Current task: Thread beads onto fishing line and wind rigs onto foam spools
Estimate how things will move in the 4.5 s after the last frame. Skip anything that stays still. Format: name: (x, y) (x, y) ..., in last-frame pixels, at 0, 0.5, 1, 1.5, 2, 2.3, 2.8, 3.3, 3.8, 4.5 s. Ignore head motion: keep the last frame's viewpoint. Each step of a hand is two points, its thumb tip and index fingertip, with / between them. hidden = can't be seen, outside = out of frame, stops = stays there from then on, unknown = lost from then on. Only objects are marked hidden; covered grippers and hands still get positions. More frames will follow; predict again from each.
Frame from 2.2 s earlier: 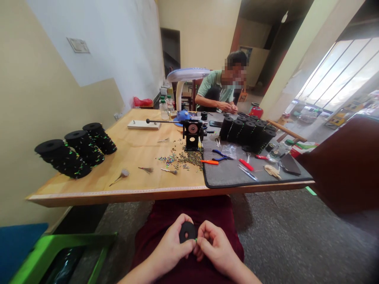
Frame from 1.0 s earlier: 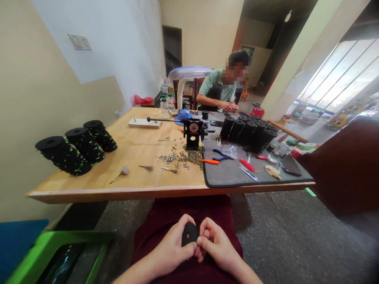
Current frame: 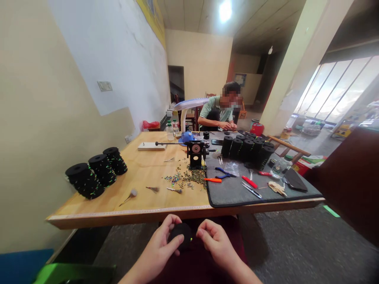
black foam spool: (181, 236) (194, 227) (198, 233) (197, 219) (196, 211) (196, 221) (199, 221) (198, 218) (199, 221) (203, 220)
left hand: (185, 235)/(183, 225) (193, 234)/(191, 225) (193, 252)/(197, 217) (197, 229)/(199, 207) (193, 212)/(193, 201) (198, 229)/(198, 214) (195, 226)/(197, 210) (197, 229)/(194, 208) (197, 221)/(195, 212) (201, 218)/(200, 215)
right hand: (197, 230)/(199, 238) (200, 228)/(197, 232) (206, 232)/(201, 238) (202, 229)/(201, 237) (199, 226)/(204, 233) (202, 220)/(206, 227) (202, 220)/(206, 226) (205, 217)/(205, 228) (202, 227)/(200, 222) (205, 226)/(202, 225)

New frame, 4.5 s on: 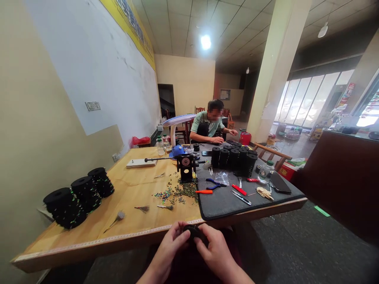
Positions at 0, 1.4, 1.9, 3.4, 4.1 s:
black foam spool: (193, 234) (195, 250) stops
left hand: (191, 232)/(191, 228) (197, 245)/(194, 248) (198, 248)/(196, 248) (194, 247)/(192, 250) (198, 248)/(197, 244)
right hand: (196, 240)/(193, 239) (196, 256)/(197, 254) (204, 247)/(204, 254) (207, 241)/(208, 248) (202, 247)/(199, 250)

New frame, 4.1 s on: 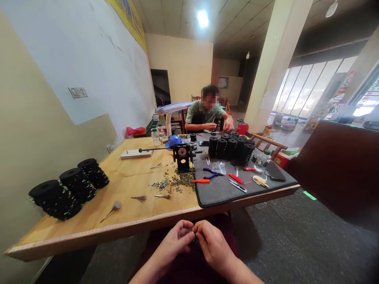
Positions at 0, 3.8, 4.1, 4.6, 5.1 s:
black foam spool: (194, 238) (144, 249) (145, 249) (145, 249) (139, 248)
left hand: (195, 235)/(195, 230) (142, 240)/(145, 241) (145, 239)/(146, 241) (144, 240)/(145, 241) (140, 240)/(138, 241)
right hand: (200, 233)/(196, 236) (168, 187)/(168, 188) (168, 188)/(168, 188) (167, 186)/(167, 187) (168, 190)/(168, 193)

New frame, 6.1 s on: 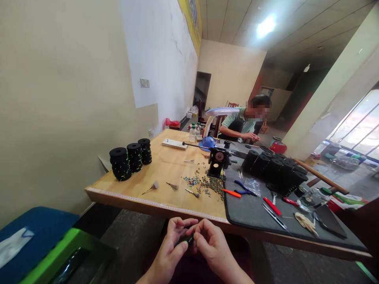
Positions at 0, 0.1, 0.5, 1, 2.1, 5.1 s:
left hand: (186, 240)/(186, 228) (187, 240)/(186, 228) (188, 241)/(188, 228) (190, 239)/(190, 228) (190, 233)/(188, 227) unknown
right hand: (193, 232)/(195, 239) (193, 232)/(194, 238) (194, 235)/(193, 241) (195, 235)/(195, 239) (196, 238)/(196, 245) (262, 163)/(266, 159)

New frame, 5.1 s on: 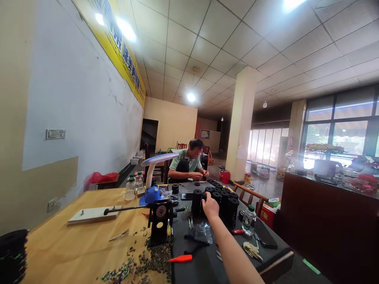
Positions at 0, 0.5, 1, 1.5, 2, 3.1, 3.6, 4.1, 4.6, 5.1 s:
black foam spool: (205, 195) (208, 193) outside outside outside (208, 270) stops
right hand: (204, 200)/(207, 194) (205, 196)/(207, 194) outside outside outside outside outside outside outside outside

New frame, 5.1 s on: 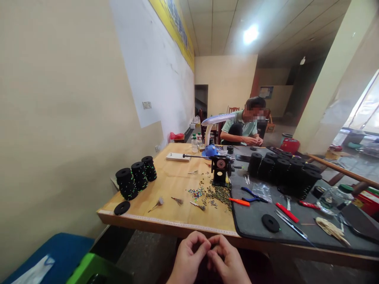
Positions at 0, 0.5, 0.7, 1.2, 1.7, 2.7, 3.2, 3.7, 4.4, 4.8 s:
wire threader with small stopper beads: (178, 201) (178, 201) (181, 200) (208, 254) (211, 259) (205, 256) (209, 262) (208, 263) (207, 269) (207, 269)
left hand: (211, 242)/(208, 250) (175, 200)/(183, 193) (177, 200)/(183, 197) (210, 253)/(204, 256) (216, 267)/(207, 270) (214, 257)/(210, 262) (214, 257)/(210, 262) (214, 260)/(211, 266) (217, 267)/(215, 275) (214, 268)/(215, 274)
right hand: (206, 248)/(208, 249) (210, 247)/(214, 255) (214, 248)/(216, 256) (215, 252)/(218, 261) (212, 260)/(214, 270) (214, 263)/(218, 276) (213, 265)/(217, 278) (215, 261)/(219, 275) (216, 259)/(219, 269) (220, 257)/(221, 266)

